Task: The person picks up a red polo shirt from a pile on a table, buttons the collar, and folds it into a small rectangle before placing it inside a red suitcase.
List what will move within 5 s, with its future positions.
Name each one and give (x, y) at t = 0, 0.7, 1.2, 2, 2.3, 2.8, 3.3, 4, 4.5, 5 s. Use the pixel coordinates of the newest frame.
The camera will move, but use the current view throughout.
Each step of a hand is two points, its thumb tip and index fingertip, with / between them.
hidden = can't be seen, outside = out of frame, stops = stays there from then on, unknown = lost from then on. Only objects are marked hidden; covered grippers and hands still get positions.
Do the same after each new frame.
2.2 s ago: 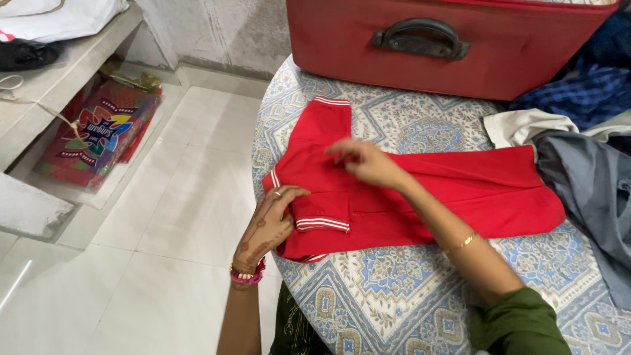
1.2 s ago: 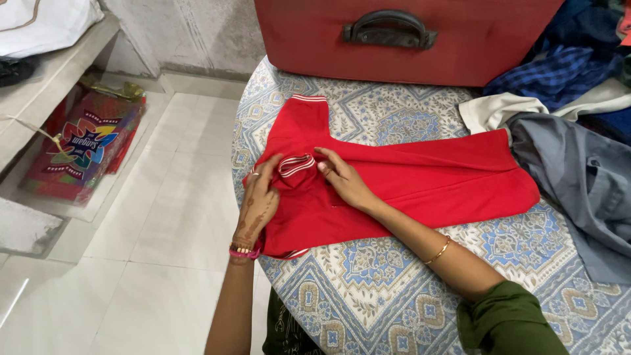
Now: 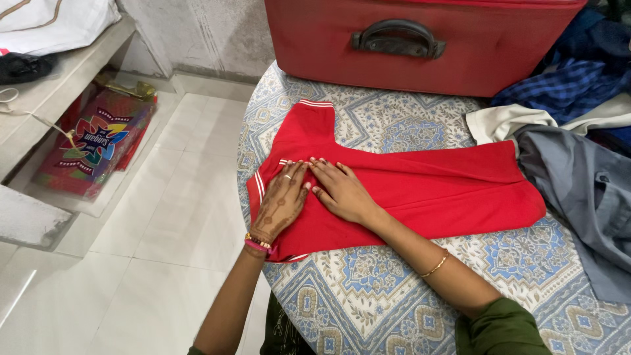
red polo shirt: (386, 193) (384, 192) (381, 193) (388, 199) (390, 198) (392, 199) (392, 199) (378, 202) (373, 198) (371, 198)
left hand: (306, 185)/(302, 163) (312, 194)/(307, 166) (312, 195)/(316, 169) (313, 203)/(315, 181) (299, 211)/(296, 184) (260, 180)/(266, 177) (285, 175)/(269, 157) (351, 219)/(342, 183) (387, 202)/(378, 183) (402, 209)/(397, 195)
right hand: (315, 190)/(312, 163) (331, 136)/(337, 122) (305, 105)/(306, 98) (320, 175)/(299, 157) (328, 228)/(307, 215) (324, 245)/(309, 236) (330, 220)/(318, 198) (389, 205)/(396, 171) (494, 185)/(489, 167) (507, 196)/(507, 192)

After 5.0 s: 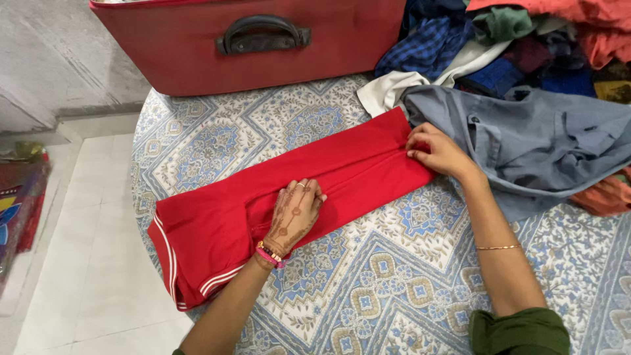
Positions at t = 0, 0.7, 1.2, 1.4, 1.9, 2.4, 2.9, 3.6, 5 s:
red polo shirt: (293, 197) (292, 198) (290, 198) (291, 197) (293, 198) (295, 198) (292, 197) (296, 198) (266, 214)
left hand: (322, 198)/(315, 187) (321, 193)/(307, 179) (319, 193)/(305, 176) (320, 192)/(306, 178) (342, 204)/(324, 173) (362, 131)/(336, 123) (344, 133)/(336, 125) (347, 133)/(339, 124) (283, 140)/(308, 136)
right hand: (411, 155)/(409, 151) (402, 146)/(419, 133) (408, 140)/(414, 143) (407, 146)/(426, 150) (405, 139)/(427, 144) (405, 140)/(422, 140) (408, 140)/(420, 141) (410, 136)/(409, 138) (314, 181)/(322, 179)

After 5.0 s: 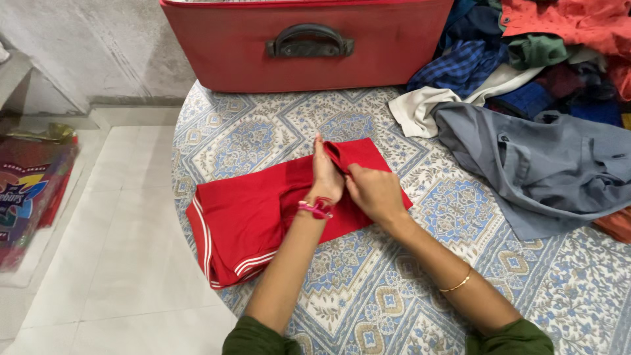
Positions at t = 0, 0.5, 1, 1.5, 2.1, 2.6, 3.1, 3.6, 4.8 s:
red polo shirt: (296, 205) (291, 209) (290, 205) (289, 205) (288, 206) (288, 207) (291, 207) (289, 203) (383, 187)
left hand: (317, 138)/(341, 136) (303, 162)/(292, 147) (296, 164)/(282, 145) (310, 149)/(303, 138) (353, 172)/(330, 152) (353, 173)/(327, 156) (354, 174)/(327, 156) (354, 174)/(326, 154) (385, 192)/(364, 166)
right hand: (348, 177)/(355, 176) (322, 199)/(322, 195) (317, 210)/(315, 205) (318, 199)/(319, 199) (347, 167)/(349, 142) (345, 170)/(351, 146) (348, 168)/(361, 139) (361, 171)/(367, 164) (446, 154)/(445, 139)

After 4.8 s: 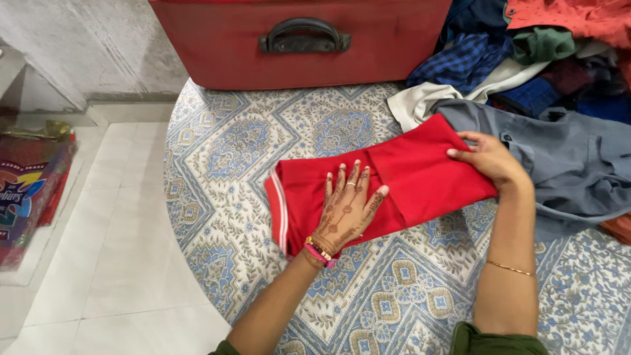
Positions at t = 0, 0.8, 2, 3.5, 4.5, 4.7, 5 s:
red polo shirt: (383, 187) (375, 193) (341, 195) (342, 200) (422, 132) (381, 184) (377, 189)
left hand: (384, 194)/(363, 167) (350, 163)/(340, 163) (301, 150)/(298, 131) (336, 177)/(330, 150) (316, 143)/(341, 145) (311, 148)/(338, 154) (337, 168)/(338, 158)
right hand: (449, 154)/(448, 138) (410, 145)/(416, 119) (314, 200)/(308, 184) (359, 174)/(358, 178) (415, 161)/(413, 122) (361, 209)/(344, 188) (357, 222)/(346, 196)

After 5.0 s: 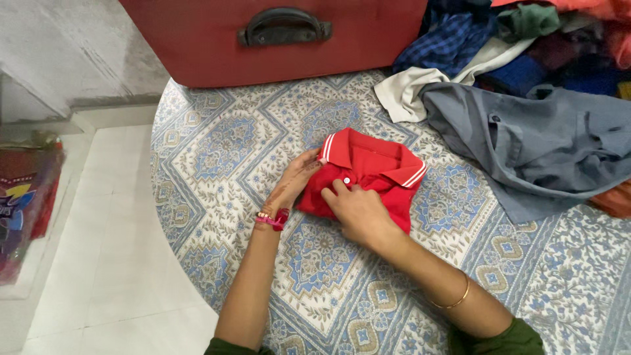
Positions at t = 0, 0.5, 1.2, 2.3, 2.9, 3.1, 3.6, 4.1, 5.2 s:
left hand: (322, 161)/(324, 151) (332, 175)/(344, 153) (346, 174)/(356, 163) (393, 165)/(377, 161) (376, 169)/(369, 164) (372, 170)/(370, 161) (387, 163)/(379, 157) (376, 167)/(373, 157) (339, 175)/(354, 164)
right hand: (344, 214)/(331, 189) (393, 190)/(395, 163) (369, 178)/(363, 170) (407, 160)/(391, 150) (397, 149)/(395, 147) (405, 140)/(398, 136) (408, 149)/(397, 137) (398, 148)/(395, 142) (366, 181)/(364, 157)

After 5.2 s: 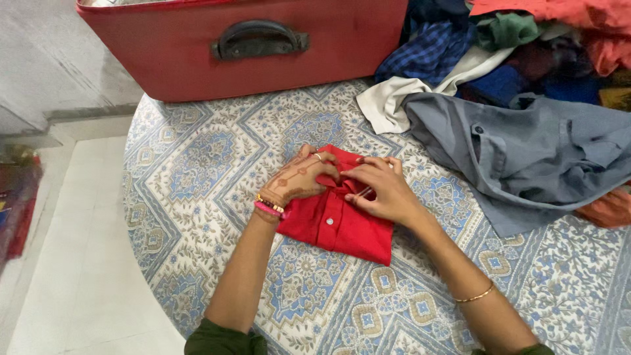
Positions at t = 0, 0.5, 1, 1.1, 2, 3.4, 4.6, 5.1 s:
left hand: (322, 193)/(337, 181) (329, 195)/(337, 184) (333, 187)/(338, 182) (331, 188)/(340, 181) (339, 184)/(347, 170) (347, 197)/(351, 170) (340, 196)/(350, 174) (341, 197)/(348, 174)
right hand: (349, 200)/(346, 175) (356, 204)/(354, 194) (355, 207)/(355, 197) (356, 208)/(356, 198) (352, 206)/(352, 198) (346, 200)/(352, 188) (346, 205)/(348, 181) (346, 198)/(350, 178)

